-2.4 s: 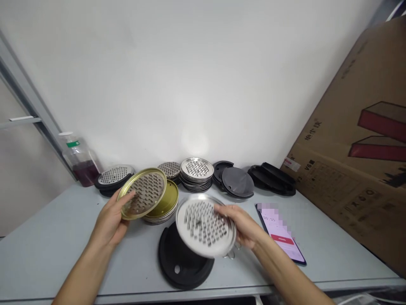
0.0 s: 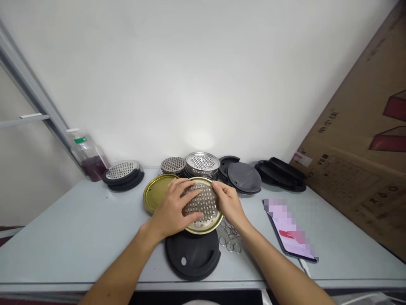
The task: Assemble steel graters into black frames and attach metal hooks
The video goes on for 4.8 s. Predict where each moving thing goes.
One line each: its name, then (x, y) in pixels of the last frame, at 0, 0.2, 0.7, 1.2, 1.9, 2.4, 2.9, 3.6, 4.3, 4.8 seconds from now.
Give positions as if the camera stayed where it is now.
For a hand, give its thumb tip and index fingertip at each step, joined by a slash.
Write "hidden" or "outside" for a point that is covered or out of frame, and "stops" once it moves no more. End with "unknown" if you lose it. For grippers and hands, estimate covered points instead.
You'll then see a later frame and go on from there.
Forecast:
gold round metal tray: (202, 207) (202, 207) (204, 208) (205, 213) (209, 213) (211, 197) (166, 195) (161, 194) (166, 192) (166, 190)
steel grater disc: (201, 204) (201, 204) (203, 207) (203, 210) (203, 202) (164, 170) (171, 166) (178, 161) (175, 163) (175, 163)
black round plastic frame: (193, 250) (193, 250) (193, 250) (193, 250) (193, 250) (193, 250) (193, 250) (193, 250) (194, 245) (172, 290)
left hand: (200, 210)/(202, 191) (201, 214)/(204, 191) (203, 224)/(210, 197) (206, 225)/(207, 205) (208, 214)/(205, 199) (169, 177)/(164, 168) unknown
right hand: (214, 182)/(206, 189) (214, 183)/(204, 185) (213, 182)/(204, 182) (212, 184)/(205, 188) (216, 182)/(209, 184) (224, 177)/(219, 186) (188, 197)/(188, 183) (192, 205)/(185, 203) (199, 228)/(199, 212) (196, 263)/(190, 240)

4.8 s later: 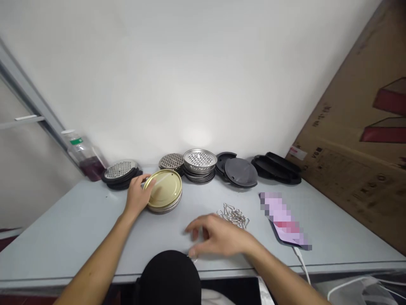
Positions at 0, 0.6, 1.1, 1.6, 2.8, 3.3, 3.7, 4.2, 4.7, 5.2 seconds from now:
black round plastic frame: (170, 281) (156, 300) (215, 200) (202, 182) (198, 220) (196, 221) (204, 216) (207, 224) (206, 230) (200, 230)
small metal hook with ring: hidden (157, 262) (186, 225) (207, 197) (201, 193) (200, 196) (201, 189) (200, 194) (202, 184) (204, 192)
left hand: (152, 180)/(150, 177) (124, 173)/(115, 169) (214, 211)/(228, 196) (198, 179)/(200, 166) (194, 193)/(200, 192) (195, 196)/(200, 195) (194, 191)/(199, 191) (196, 195)/(201, 197) (196, 199)/(199, 203) (203, 199)/(204, 195)
right hand: (193, 256)/(187, 235) (169, 290)/(173, 283) (223, 185)/(223, 197) (205, 202)/(210, 190) (211, 196)/(202, 190) (209, 200)/(201, 195) (208, 188)/(205, 190) (205, 191)/(205, 195) (209, 185)/(206, 187) (205, 190)/(202, 191)

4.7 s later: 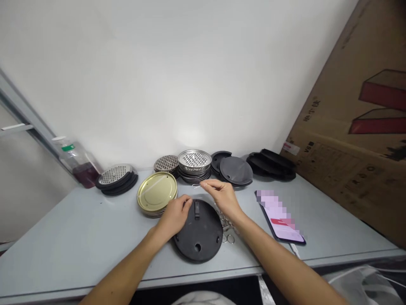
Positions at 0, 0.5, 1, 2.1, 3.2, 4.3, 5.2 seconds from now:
black round plastic frame: (198, 230) (189, 230) stops
small metal hook with ring: (197, 184) (199, 192) (196, 196) (200, 197) (199, 192) (198, 193) (211, 180)
left hand: (192, 199)/(195, 204) (198, 199)/(200, 195) (198, 197)/(202, 194) (195, 257)/(200, 252) (196, 190)/(197, 190) (198, 191)/(202, 191) (200, 201)/(202, 204)
right hand: (203, 185)/(201, 187) (199, 190)/(197, 192) (198, 194)/(195, 193) (199, 197)/(195, 197) (201, 188)/(201, 188) (204, 194)/(196, 191) (215, 182)/(211, 182)

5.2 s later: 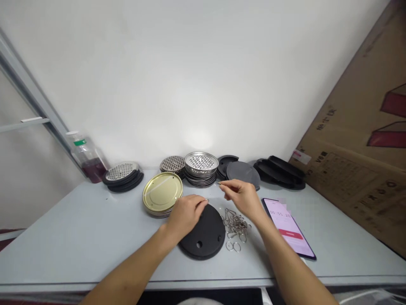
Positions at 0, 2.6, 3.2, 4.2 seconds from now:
black round plastic frame: (122, 177) (101, 162) (188, 239) (191, 254)
silver perforated steel lid: (121, 171) (107, 158) (196, 232) (235, 193)
left hand: (207, 204)/(209, 207) (100, 158)/(98, 157) (177, 226)/(178, 207) (175, 224)/(185, 213)
right hand: (223, 186)/(219, 185) (227, 174)/(223, 175) (200, 214)/(201, 212) (221, 188)/(213, 184)

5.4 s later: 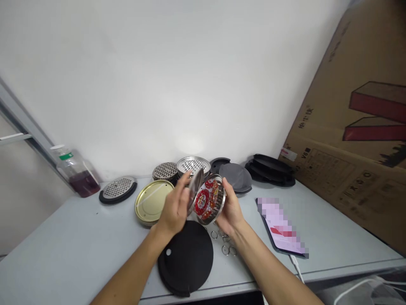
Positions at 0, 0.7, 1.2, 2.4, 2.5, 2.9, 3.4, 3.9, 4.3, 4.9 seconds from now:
black round plastic frame: (186, 258) (186, 258) (186, 258) (186, 258) (186, 258) (186, 258) (186, 257) (176, 244) (185, 258) (192, 256)
silver perforated steel lid: (211, 200) (213, 200) (201, 201) (195, 193) (196, 173) (195, 166) stops
bronze round metal tray: (194, 191) (147, 199) (156, 202) (149, 203) stops
red patterned grater disc: (208, 200) (209, 200) (199, 201) (159, 162) (155, 154) (166, 169) (163, 171) stops
small metal hook with ring: hidden hidden hidden hidden hidden hidden hidden (204, 238) (210, 226) (203, 217)
left hand: (186, 187)/(189, 172) (133, 186)/(139, 179) (140, 194)/(147, 190) (148, 161)/(145, 160) (152, 159)/(153, 157) (167, 177)/(168, 177) outside/(207, 276) (188, 209)/(190, 211) (172, 224)/(180, 219) (207, 225)/(206, 220)
right hand: (221, 177)/(208, 180) (228, 177)/(208, 183) (209, 188)/(201, 187) (210, 180)/(210, 191) (208, 169)/(208, 176) (206, 177)/(203, 179) (210, 225)/(200, 222) (210, 249)/(192, 232) (213, 228)/(208, 230) (208, 219)/(198, 218)

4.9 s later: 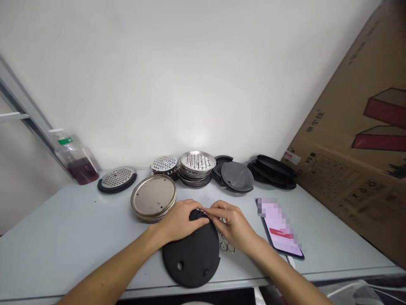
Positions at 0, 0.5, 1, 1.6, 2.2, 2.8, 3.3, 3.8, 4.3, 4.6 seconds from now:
black round plastic frame: (191, 249) (197, 259) (192, 257) (192, 253) (197, 257) (191, 245) stops
small metal hook with ring: (204, 213) (211, 218) (206, 218) (199, 213) (196, 209) (197, 186) (197, 197) (194, 195) (196, 192) (196, 192)
left hand: (208, 220)/(207, 216) (207, 242)/(206, 222) (204, 244)/(204, 219) (202, 233)/(199, 217) (205, 236)/(202, 218) (196, 186)/(198, 186) (197, 193)/(202, 194) (193, 194)/(195, 192) stops
right hand: (210, 215)/(199, 212) (224, 226)/(211, 217) (215, 225)/(206, 217) (208, 221)/(199, 212) (204, 215)/(201, 214) (201, 186)/(200, 189) (200, 195)/(197, 191) (200, 196)/(193, 192) (202, 199)/(193, 191) (203, 200)/(194, 189)

